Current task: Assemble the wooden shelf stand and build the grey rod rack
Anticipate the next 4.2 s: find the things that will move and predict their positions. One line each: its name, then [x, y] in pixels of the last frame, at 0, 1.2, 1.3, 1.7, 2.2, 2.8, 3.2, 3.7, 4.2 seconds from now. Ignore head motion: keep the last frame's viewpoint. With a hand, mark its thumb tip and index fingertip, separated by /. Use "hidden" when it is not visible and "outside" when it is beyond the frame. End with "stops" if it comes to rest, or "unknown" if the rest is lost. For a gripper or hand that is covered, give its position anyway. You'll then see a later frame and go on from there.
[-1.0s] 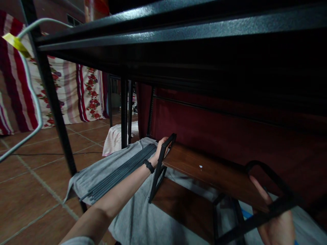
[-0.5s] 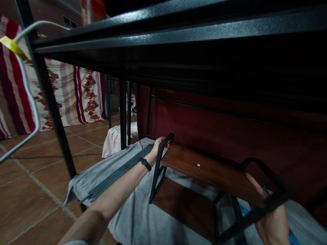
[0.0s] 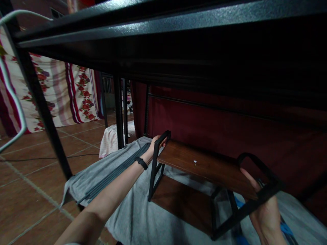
wooden shelf stand with black frame: [197, 181] [198, 180] [198, 180] [196, 179] [195, 175] [196, 177] [196, 175] stops
left hand: [169, 137]/[166, 142] [169, 138]/[168, 139] [169, 139]/[167, 140] [169, 137]/[167, 139] [170, 137]/[167, 140] [170, 138]/[167, 142] [156, 166]/[154, 166] [149, 199]/[148, 203] [151, 196]/[148, 199]
right hand: [263, 182]/[243, 172] [267, 183]/[245, 173] [267, 184]/[245, 173] [270, 184]/[244, 173] [272, 186]/[246, 172] [271, 185]/[246, 172] [270, 204]/[253, 191] [244, 218]/[235, 209] unknown

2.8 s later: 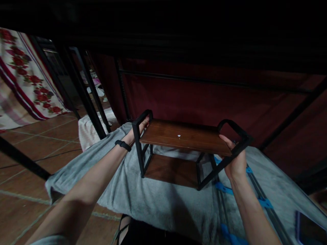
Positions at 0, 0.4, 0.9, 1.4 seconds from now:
left hand: [150, 118]/[148, 122] [142, 148]/[140, 148] [141, 177]/[141, 180] [143, 174]/[141, 178]
right hand: [240, 142]/[222, 137] [238, 157]/[227, 150] [220, 171]/[214, 166] unknown

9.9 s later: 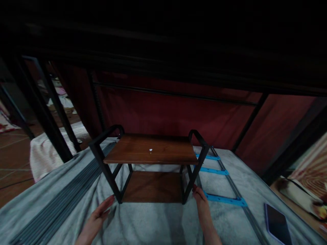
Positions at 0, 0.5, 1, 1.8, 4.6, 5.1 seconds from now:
wooden shelf stand with black frame: [152, 165] [152, 165] [154, 166] [154, 166] outside outside
left hand: [113, 210]/[113, 200] [118, 208]/[118, 194] [107, 201]/[108, 188] [94, 138]/[101, 140] outside outside
right hand: [194, 193]/[193, 187] [187, 200]/[186, 193] unknown

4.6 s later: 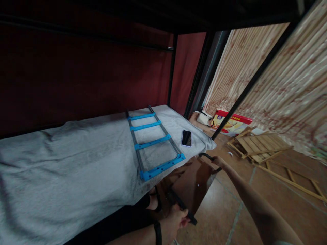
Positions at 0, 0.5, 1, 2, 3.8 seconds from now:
grey ladder frame with blue crossbars: [152, 142] [152, 142] [152, 142] [152, 142] [143, 144]
left hand: [189, 210]/[186, 209] [189, 207]/[184, 209] [186, 209]/[181, 211] [190, 208]/[182, 208] [125, 180]/[123, 176]

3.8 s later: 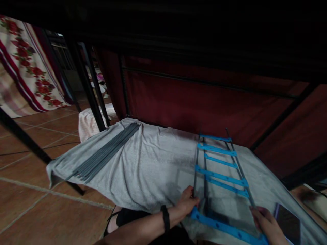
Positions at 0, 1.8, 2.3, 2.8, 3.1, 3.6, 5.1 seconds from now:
grey ladder frame with blue crossbars: [221, 178] [179, 170] stops
grey metal rod: hidden hidden [111, 154] [109, 151] [164, 143] [223, 139] [172, 123]
left hand: [199, 202]/[198, 196] [107, 160]/[109, 158] [106, 161]/[107, 160] [106, 156]/[105, 155] [146, 164]/[145, 168] [156, 171]/[159, 167] [166, 133]/[167, 126]

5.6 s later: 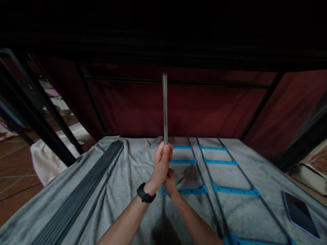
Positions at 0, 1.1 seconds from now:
grey metal rod: [166, 136] [173, 139]
left hand: [168, 144]/[170, 152] [128, 177]/[133, 173]
right hand: [161, 170]/[162, 175] [175, 190]/[176, 178]

